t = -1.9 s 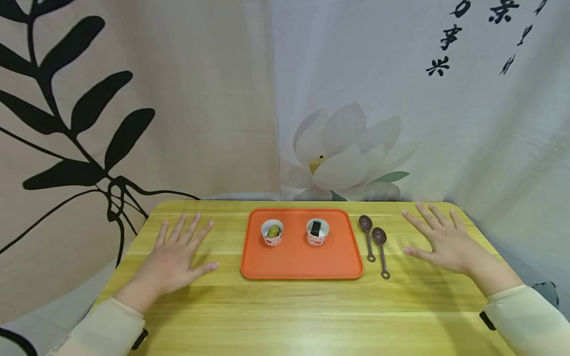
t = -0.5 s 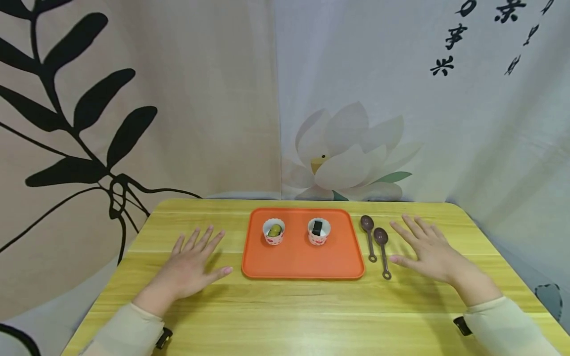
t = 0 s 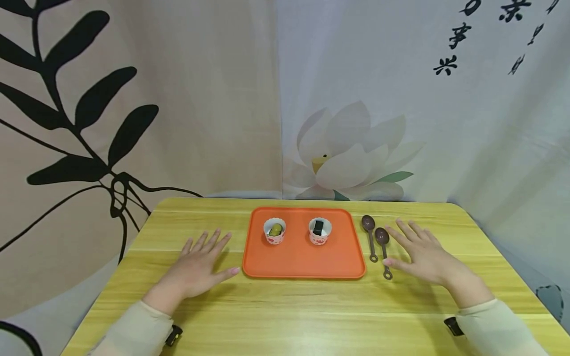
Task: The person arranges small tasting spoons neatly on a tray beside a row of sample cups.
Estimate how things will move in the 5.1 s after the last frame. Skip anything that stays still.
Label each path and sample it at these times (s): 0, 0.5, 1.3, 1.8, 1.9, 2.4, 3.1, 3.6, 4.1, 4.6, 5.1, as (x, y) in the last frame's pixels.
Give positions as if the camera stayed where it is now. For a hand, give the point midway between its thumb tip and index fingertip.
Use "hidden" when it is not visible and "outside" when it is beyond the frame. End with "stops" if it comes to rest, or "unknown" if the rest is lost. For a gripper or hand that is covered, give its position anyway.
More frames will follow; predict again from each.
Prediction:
right hand: (380, 243) (370, 246) (354, 250) (349, 252) (348, 252) (342, 252) (343, 255) (345, 257) unknown

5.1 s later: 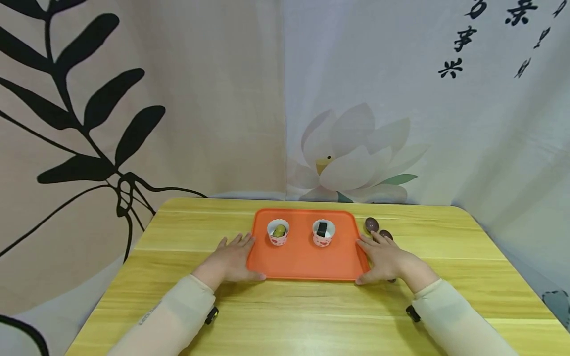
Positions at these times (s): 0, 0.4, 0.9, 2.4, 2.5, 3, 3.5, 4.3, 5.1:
right hand: (350, 260) (351, 261) (356, 258) (377, 250) (378, 250) (382, 252) (384, 254) (384, 258) (385, 261)

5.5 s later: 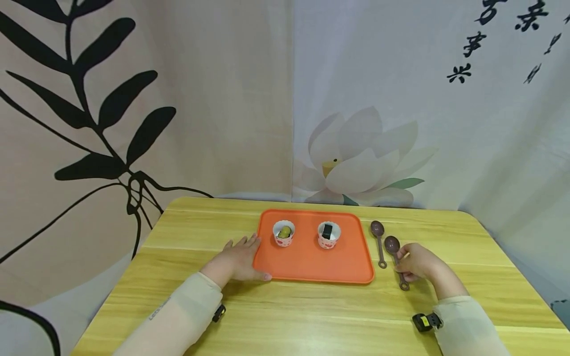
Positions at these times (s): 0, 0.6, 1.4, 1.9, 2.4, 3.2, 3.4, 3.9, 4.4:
brown plastic spoon: (397, 261) (398, 260) (401, 252) (398, 244) (390, 238) (368, 230) (363, 227) (350, 223) (335, 222)
right hand: (391, 264) (392, 264) (396, 254) (392, 247) (384, 240) (362, 232) (355, 229) (343, 225) (328, 224)

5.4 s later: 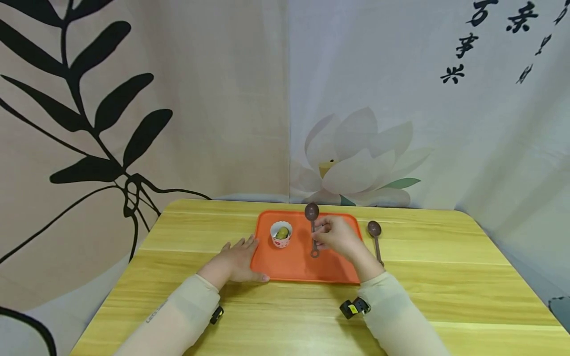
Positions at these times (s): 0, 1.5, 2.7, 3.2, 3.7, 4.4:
brown plastic spoon: (313, 229) (300, 246) stops
right hand: (307, 230) (295, 250) stops

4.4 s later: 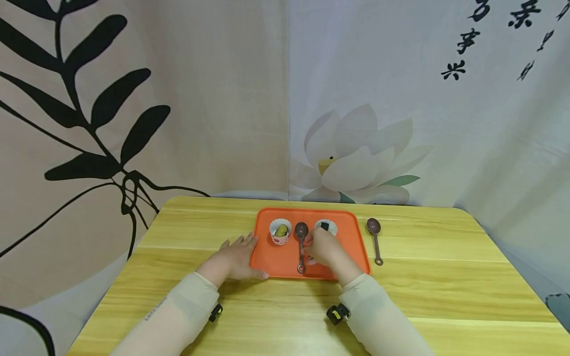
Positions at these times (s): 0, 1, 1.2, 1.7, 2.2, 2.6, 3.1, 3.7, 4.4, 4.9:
right hand: (298, 248) (312, 240) (314, 239) (332, 239) (354, 239) (366, 236) (371, 234) (374, 237) (372, 241) (370, 243)

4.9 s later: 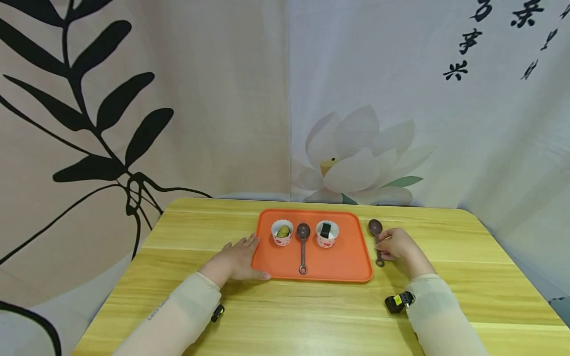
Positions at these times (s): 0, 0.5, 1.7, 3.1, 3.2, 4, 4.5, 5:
brown plastic spoon: (378, 242) (377, 242) (380, 242) (363, 235) (361, 235) (352, 242) (349, 246) (348, 247)
right hand: (372, 244) (372, 245) (373, 242) (356, 236) (354, 236) (347, 243) (344, 247) (343, 249)

